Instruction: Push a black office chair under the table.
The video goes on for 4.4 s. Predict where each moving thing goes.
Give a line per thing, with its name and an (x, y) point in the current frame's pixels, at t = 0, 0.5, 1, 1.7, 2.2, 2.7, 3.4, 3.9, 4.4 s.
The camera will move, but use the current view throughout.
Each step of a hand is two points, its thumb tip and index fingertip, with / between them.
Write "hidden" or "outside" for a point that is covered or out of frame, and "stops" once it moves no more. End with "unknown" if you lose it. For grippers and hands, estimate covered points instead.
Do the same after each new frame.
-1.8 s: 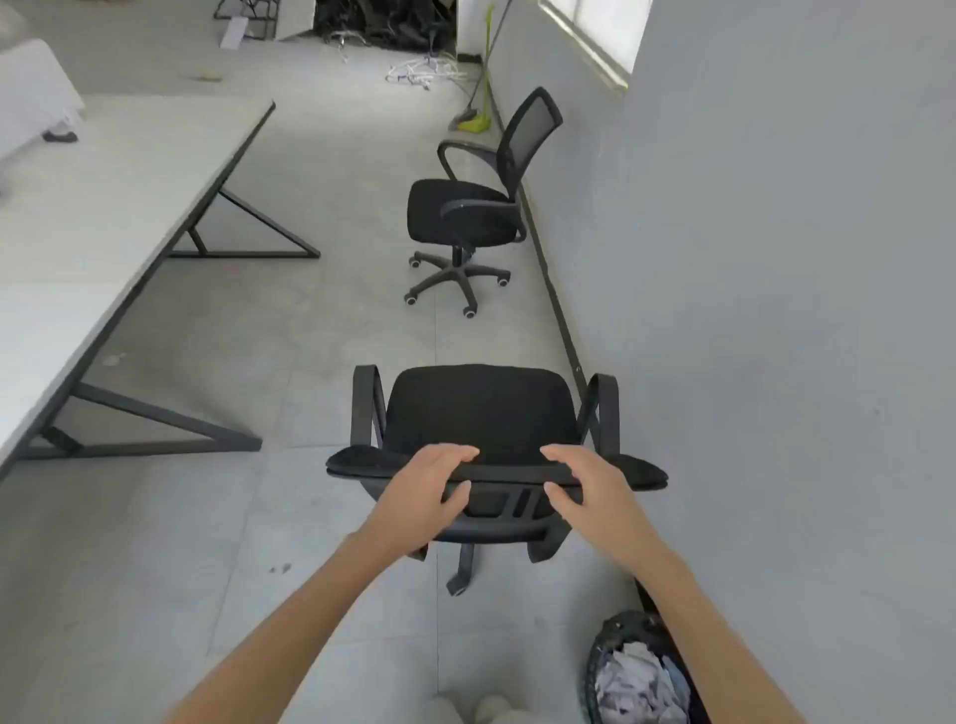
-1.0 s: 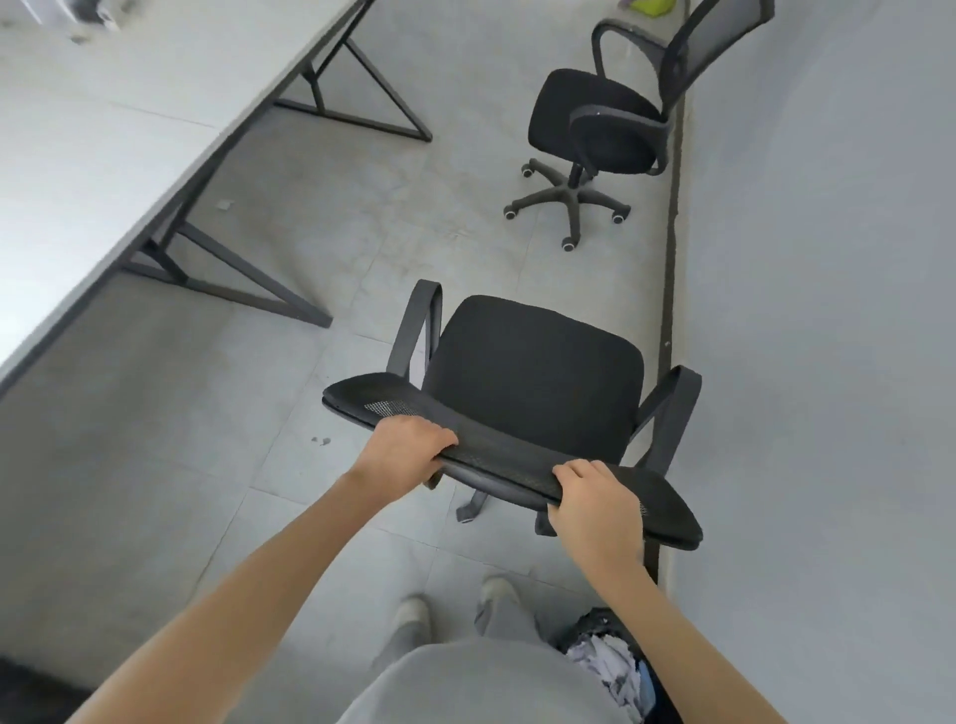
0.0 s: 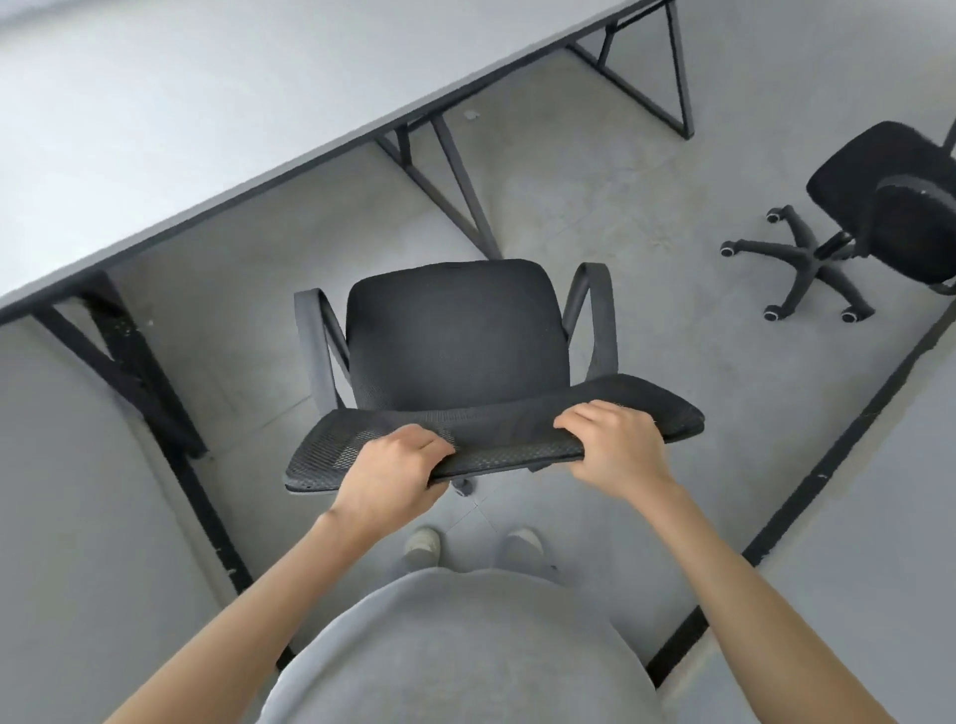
black mesh-back office chair: (471, 381) (413, 346) (271, 294) (223, 281) (235, 294) (235, 294) hidden hidden hidden
left hand: (438, 482)/(441, 466) (485, 374)/(446, 397) (308, 275)/(279, 301) (193, 248)/(183, 278) (248, 211)/(262, 201) (460, 219)/(477, 218) (757, 214)/(782, 218) outside outside
right hand: (577, 463)/(564, 435) (535, 322)/(516, 317) (356, 238)/(340, 230) (250, 201)/(252, 197) (356, 206)/(342, 200) (541, 353)/(539, 331) (909, 268)/(907, 255) outside outside

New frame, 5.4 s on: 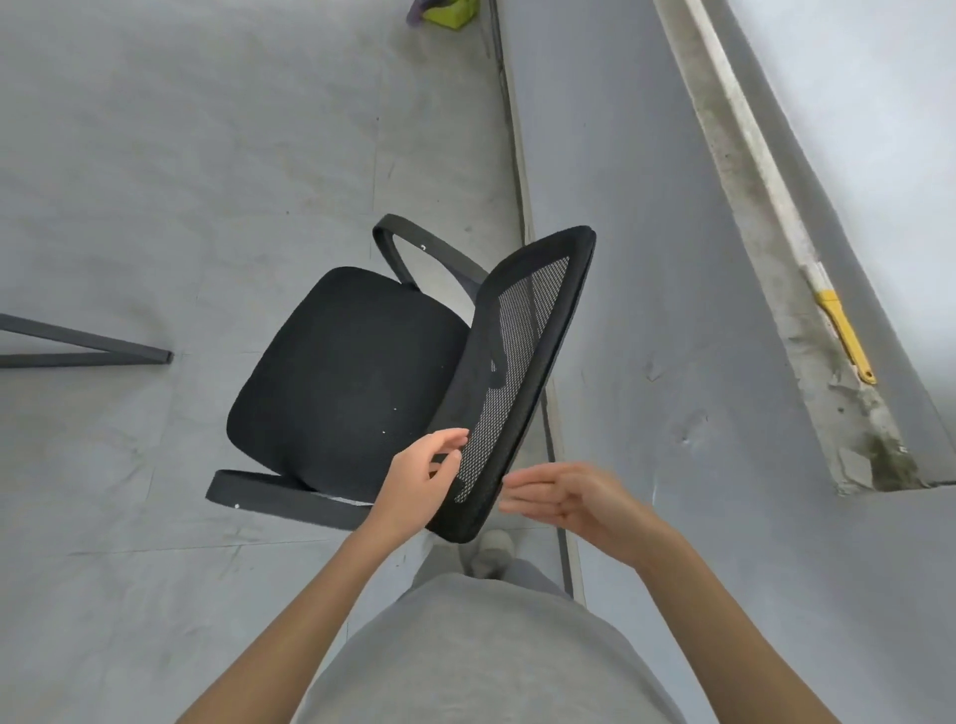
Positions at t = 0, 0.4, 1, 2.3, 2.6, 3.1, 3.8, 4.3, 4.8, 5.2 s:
black mesh-back office chair: (411, 388) (406, 395) (393, 410) (332, 460) (285, 507) (216, 597) (163, 658) outside outside outside
left hand: (456, 449)/(469, 429) (470, 502)/(470, 447) (402, 535)/(376, 514) outside outside outside outside outside outside outside
right hand: (552, 501)/(506, 487) (594, 423)/(564, 388) (498, 473)/(485, 462) (361, 659)/(338, 650) (333, 702)/(300, 693) (271, 654)/(233, 667) (135, 643)/(107, 661) outside outside outside

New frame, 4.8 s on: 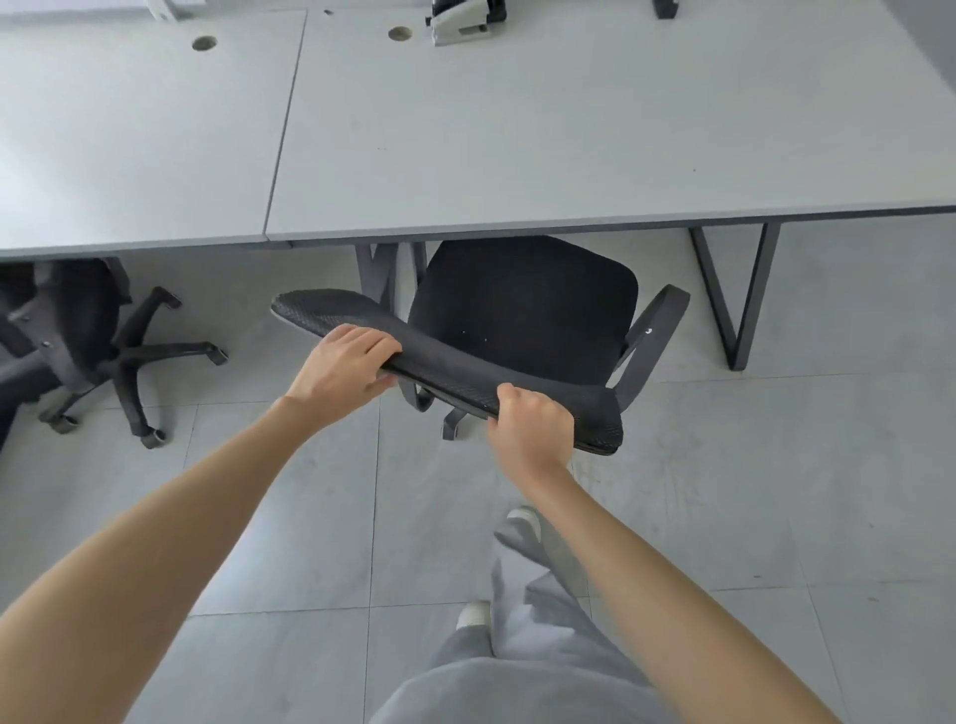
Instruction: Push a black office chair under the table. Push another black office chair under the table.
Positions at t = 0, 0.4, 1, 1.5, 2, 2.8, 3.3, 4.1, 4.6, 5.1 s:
black mesh-back office chair: (500, 343) (525, 298) (509, 310) stops
left hand: (390, 375)/(389, 353) (432, 310)/(429, 300) (555, 367)/(581, 365) (901, 469)/(935, 489) outside outside outside outside outside outside
right hand: (506, 451)/(512, 434) (493, 346)/(512, 348) (656, 430)/(653, 410) (868, 676)/(879, 652) outside outside outside outside outside outside

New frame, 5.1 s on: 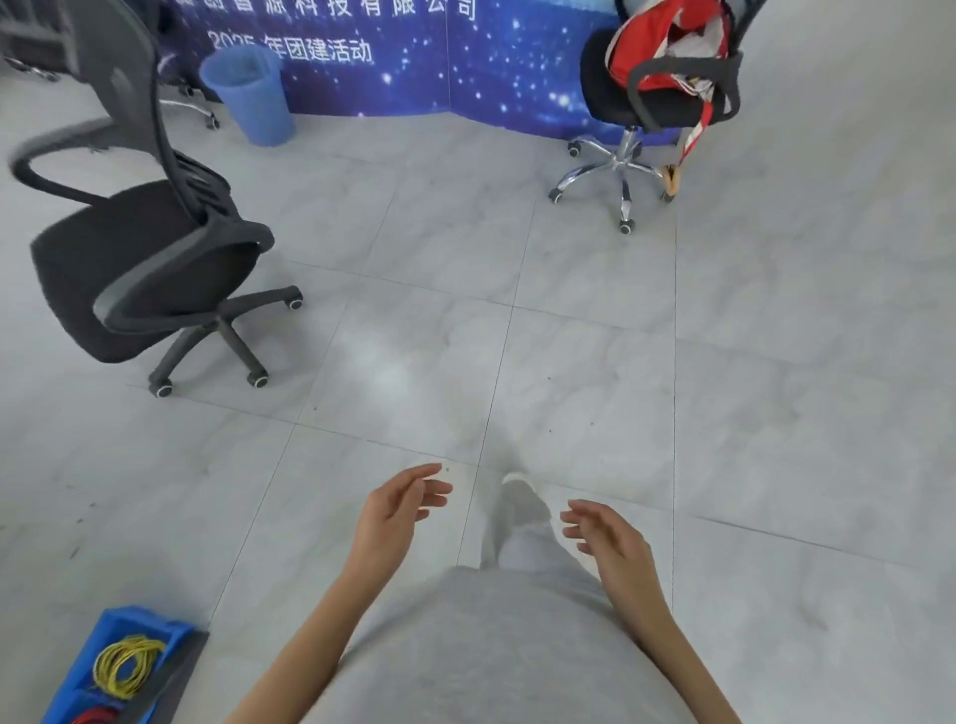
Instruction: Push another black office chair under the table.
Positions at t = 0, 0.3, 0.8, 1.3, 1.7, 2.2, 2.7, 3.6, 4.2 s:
black mesh-back office chair: (149, 246) (149, 246) (149, 246) (149, 246) (149, 246) (162, 240) (154, 238) (45, 318) outside
left hand: (415, 482)/(444, 468) (414, 327)/(438, 309) (387, 65)/(401, 51) (291, 34)/(294, 18) outside (171, 57)/(143, 55) (151, 49)/(134, 46) outside outside
right hand: (586, 523)/(566, 511) (572, 232)/(555, 222) (505, 102)/(492, 98) outside outside outside/(99, 8) (75, 13)/(53, 10) outside outside

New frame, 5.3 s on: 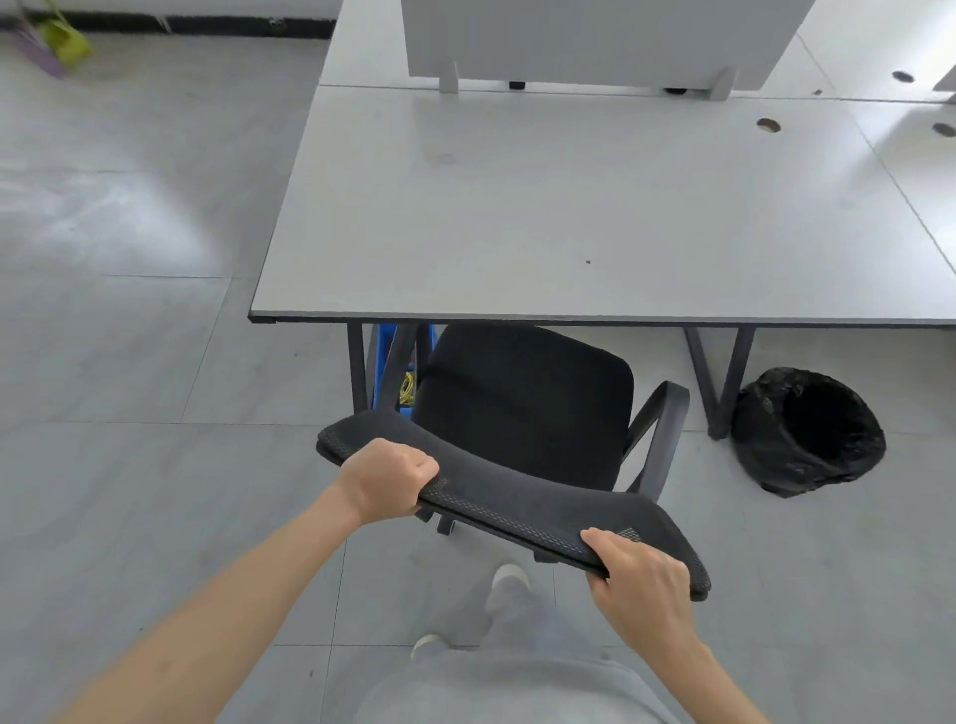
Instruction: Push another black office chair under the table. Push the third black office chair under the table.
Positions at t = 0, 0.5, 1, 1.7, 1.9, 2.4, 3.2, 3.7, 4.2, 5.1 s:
black mesh-back office chair: (515, 445) (562, 458) (576, 410) (569, 409) (566, 379) stops
left hand: (395, 510)/(400, 495) (462, 460)/(457, 451) (549, 405)/(543, 396) (571, 396)/(584, 377) (665, 417)/(682, 403) (797, 586)/(835, 602) outside outside outside outside
right hand: (603, 573)/(591, 549) (632, 550)/(625, 548) (711, 468)/(697, 447) (717, 440)/(707, 427) (751, 451)/(738, 424) outside outside outside unknown

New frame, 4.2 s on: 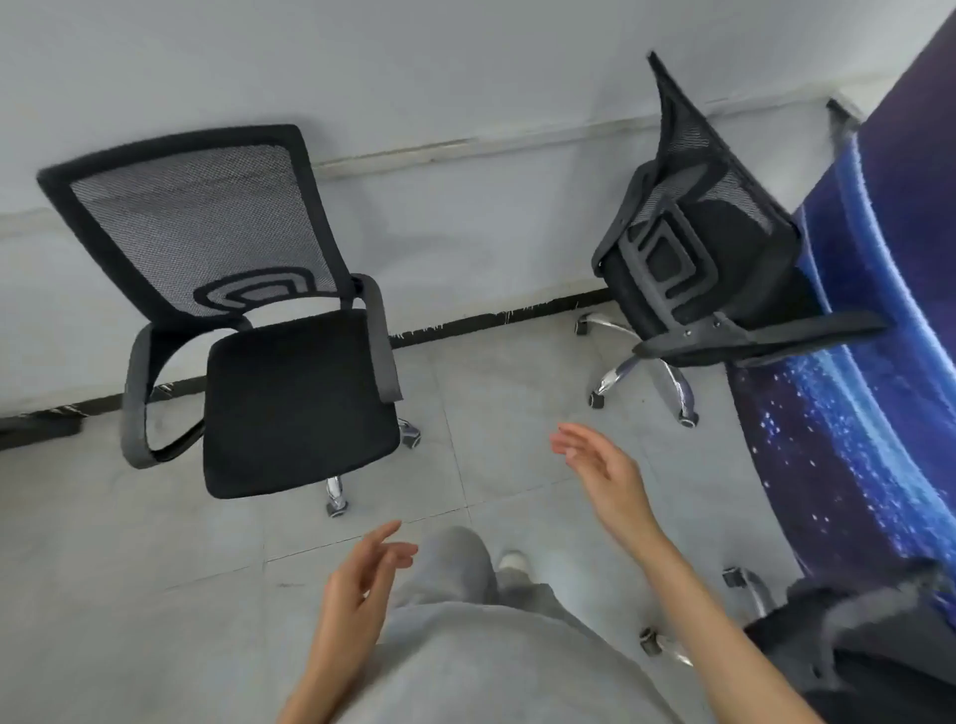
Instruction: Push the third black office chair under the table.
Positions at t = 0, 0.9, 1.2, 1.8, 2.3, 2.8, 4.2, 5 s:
black office chair with chrome base: (269, 351) (269, 351) (271, 356) (279, 379) (292, 404) (293, 410) (127, 513) outside
left hand: (388, 557)/(410, 529) (291, 145)/(282, 133) (304, 160)/(293, 156) (362, 224)/(350, 221) (354, 272)/(338, 284) (324, 306)/(321, 317) outside outside
right hand: (567, 456)/(554, 432) (306, 93)/(295, 100) (256, 99)/(266, 121) (329, 154)/(339, 186) (291, 138)/(279, 146) (307, 223)/(304, 234) (58, 401)/(50, 393) outside

